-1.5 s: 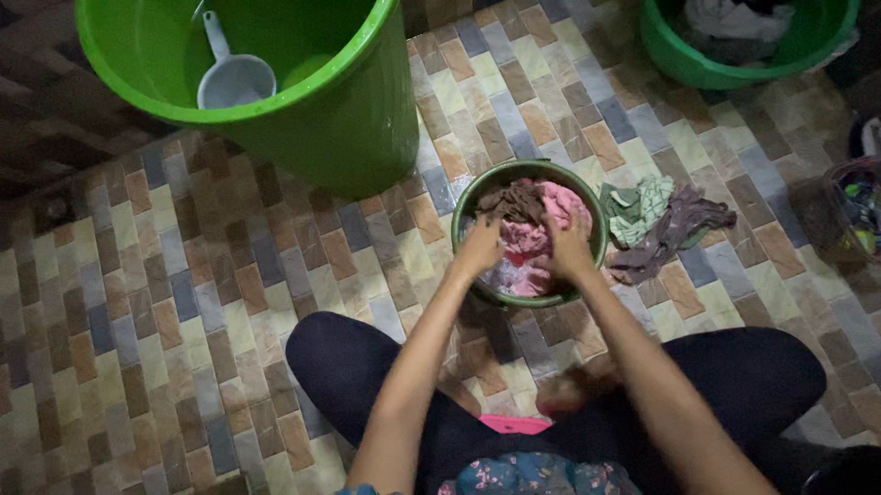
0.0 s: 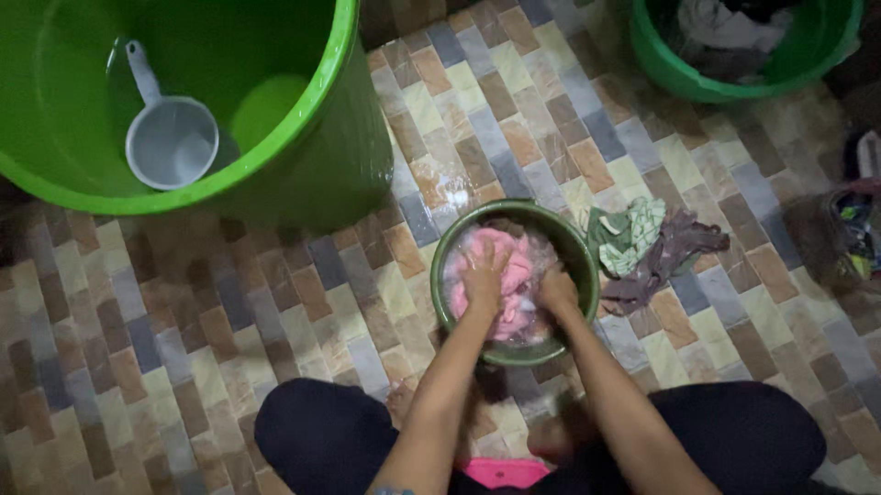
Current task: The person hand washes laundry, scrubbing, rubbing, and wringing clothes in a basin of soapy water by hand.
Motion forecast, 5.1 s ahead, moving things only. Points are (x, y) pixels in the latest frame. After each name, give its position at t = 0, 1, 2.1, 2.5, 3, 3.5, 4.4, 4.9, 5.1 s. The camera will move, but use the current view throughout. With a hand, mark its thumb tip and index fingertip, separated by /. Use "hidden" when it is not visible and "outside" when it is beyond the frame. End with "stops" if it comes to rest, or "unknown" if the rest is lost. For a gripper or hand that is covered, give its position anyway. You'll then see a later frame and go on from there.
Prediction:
dark brown garment: (545, 275) (622, 219) (521, 271) (532, 269) (545, 270) (529, 258) (538, 261) (514, 276) (500, 268)
pink garment: (498, 275) (473, 282) (472, 272) (475, 265) (473, 285) stops
left hand: (500, 298)/(506, 249) (558, 281)/(548, 246) (506, 267)/(498, 247) (511, 263)/(509, 236) (501, 282)/(519, 249) (517, 280)/(520, 268) (538, 278)/(534, 263) (492, 242)/(514, 244) (478, 229)/(496, 229)
right hand: (536, 283)/(559, 269) (695, 208)/(685, 165) (524, 256)/(537, 243) (525, 263)/(534, 246) (598, 273)/(575, 245) (528, 281)/(538, 262) (561, 229)/(565, 222) (517, 244)/(526, 246) (489, 295)/(517, 238)

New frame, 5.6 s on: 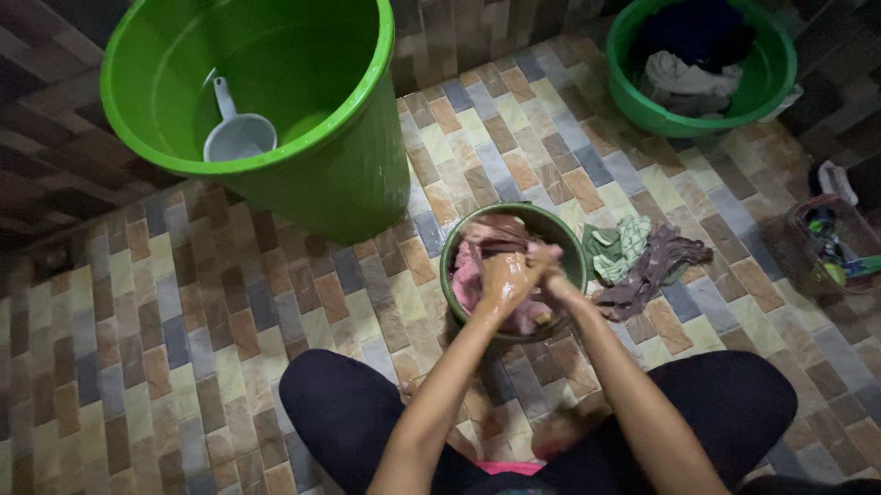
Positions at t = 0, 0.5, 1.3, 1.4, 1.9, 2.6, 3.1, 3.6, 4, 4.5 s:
dark brown garment: (507, 245) (511, 275) (510, 278) (515, 275) (535, 273) (491, 284) (506, 287) (519, 260) (508, 276) (500, 249)
left hand: (547, 258)/(524, 274) (493, 248)/(513, 256) (494, 247)/(502, 257) (504, 238)/(512, 244) (520, 249)/(531, 253) (475, 239)/(488, 246) (543, 267)/(536, 272) (500, 252)/(519, 254) (485, 239)/(502, 244) (513, 238)/(522, 253)
right hand: (532, 246)/(524, 240) (499, 269)/(502, 269) (518, 258)/(524, 270) (526, 258)/(529, 255) (528, 247)/(533, 261) (487, 306)/(487, 293) (527, 239)/(514, 241) (502, 270)/(506, 272) (498, 312)/(498, 279) (532, 277)/(541, 253)

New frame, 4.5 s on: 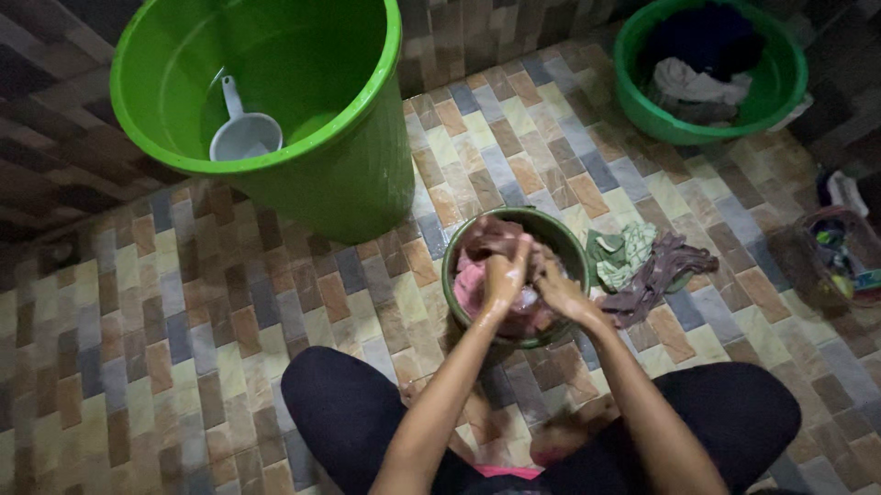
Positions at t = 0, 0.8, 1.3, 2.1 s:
dark brown garment: (504, 249) (541, 266) (524, 275) (527, 284)
right hand: (536, 277)/(546, 254) (521, 258)/(527, 266) (533, 255)/(546, 247) (523, 251)/(524, 264)

